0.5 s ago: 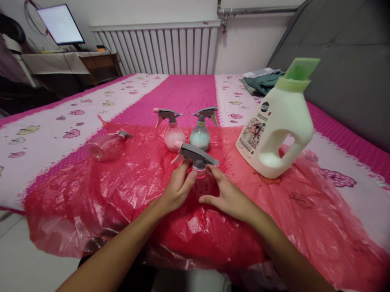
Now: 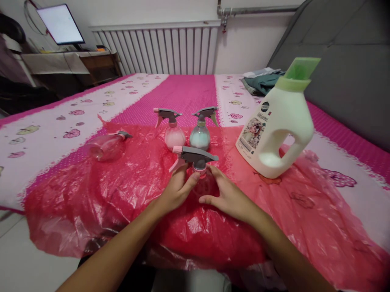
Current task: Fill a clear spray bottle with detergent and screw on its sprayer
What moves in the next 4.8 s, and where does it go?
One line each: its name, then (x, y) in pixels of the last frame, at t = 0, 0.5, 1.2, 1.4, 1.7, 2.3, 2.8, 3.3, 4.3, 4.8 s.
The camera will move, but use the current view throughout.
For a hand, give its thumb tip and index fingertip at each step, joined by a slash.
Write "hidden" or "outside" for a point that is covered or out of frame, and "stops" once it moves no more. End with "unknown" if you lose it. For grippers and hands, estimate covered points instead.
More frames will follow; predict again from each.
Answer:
grey and pink trigger sprayer head: (196, 157) (192, 157) (191, 158) (192, 158) (189, 159) (185, 161) (186, 163) (185, 165) (190, 167) (192, 164)
left hand: (199, 172)/(202, 161) (197, 174)/(198, 157) (197, 172)/(199, 163) (197, 172)/(202, 162) (192, 172)/(200, 165) (198, 175)/(202, 158) (193, 173)/(198, 168) (191, 172)/(201, 160) (192, 176)/(197, 156) (198, 175)/(197, 166)

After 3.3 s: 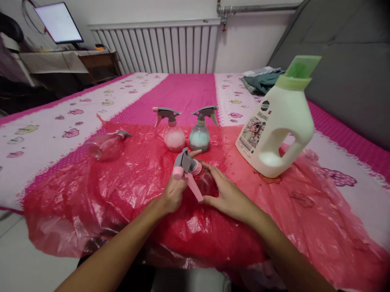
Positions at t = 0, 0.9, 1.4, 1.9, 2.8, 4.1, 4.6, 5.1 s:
grey and pink trigger sprayer head: (184, 165) (189, 166) (191, 163) (192, 165) (194, 169) (194, 161) (182, 167) (181, 170)

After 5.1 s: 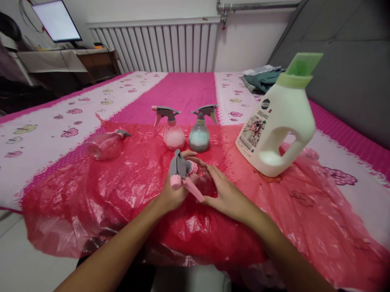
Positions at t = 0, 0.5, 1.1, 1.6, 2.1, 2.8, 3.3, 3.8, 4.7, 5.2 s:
grey and pink trigger sprayer head: (180, 170) (192, 164) (176, 158) (184, 159) (183, 166) (190, 170) hidden hidden (190, 165) (197, 168)
left hand: (199, 175)/(197, 157) (196, 172)/(196, 165) (192, 167)/(195, 156) (199, 172)/(197, 169) (198, 177)/(199, 165) (200, 176)/(194, 158) unknown
right hand: (195, 197)/(195, 163) (193, 197)/(194, 165) (193, 197)/(196, 165) (195, 198)/(196, 164) (195, 197)/(195, 161) (193, 198)/(195, 166) (195, 196)/(195, 164) (197, 193)/(196, 164) (194, 198)/(196, 165) (195, 197)/(192, 171)

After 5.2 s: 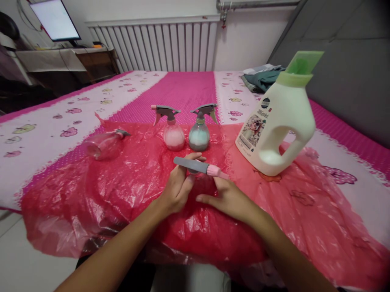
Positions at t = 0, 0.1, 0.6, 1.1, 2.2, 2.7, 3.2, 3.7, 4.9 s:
grey and pink trigger sprayer head: (197, 167) (197, 165) (191, 163) (189, 164) (196, 159) (191, 160) (187, 159) (185, 158) (188, 151)
left hand: (194, 176)/(198, 155) (196, 175)/(200, 159) (200, 171)/(194, 163) (196, 173)/(196, 151) (197, 176)/(188, 159) (197, 176)/(187, 159) (200, 172)/(196, 165) (193, 172)/(199, 160) (195, 169)/(195, 156)

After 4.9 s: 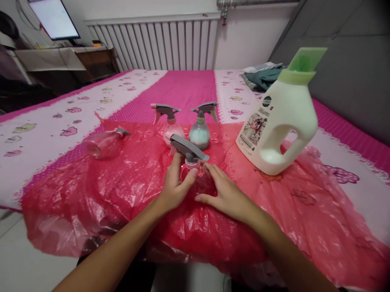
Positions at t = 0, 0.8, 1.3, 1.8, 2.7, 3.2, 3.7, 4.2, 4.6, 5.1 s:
grey and pink trigger sprayer head: (188, 150) (181, 149) (178, 159) (178, 157) (184, 160) (190, 166) (187, 167) (189, 165) (191, 160) (193, 165)
left hand: (195, 168)/(195, 155) (190, 165)/(196, 159) (198, 169)/(201, 161) (189, 168)/(197, 159) (188, 170)/(195, 163) (200, 173)/(192, 163) (197, 173)/(195, 157) (191, 172)/(197, 159) (198, 170)/(196, 159) (193, 175)/(193, 153)

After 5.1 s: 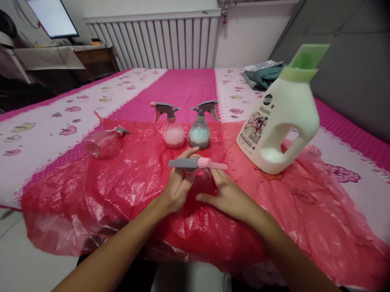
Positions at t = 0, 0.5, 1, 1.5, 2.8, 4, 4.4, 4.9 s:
grey and pink trigger sprayer head: (193, 164) (193, 163) (195, 162) (193, 161) (185, 158) (181, 159) (158, 150) (105, 144)
left hand: (193, 174)/(193, 152) (200, 174)/(194, 157) (193, 172)/(199, 159) (201, 171)/(192, 158) (193, 167)/(193, 157) (192, 165)/(193, 159) (174, 154)/(175, 153) (120, 138)/(125, 145)

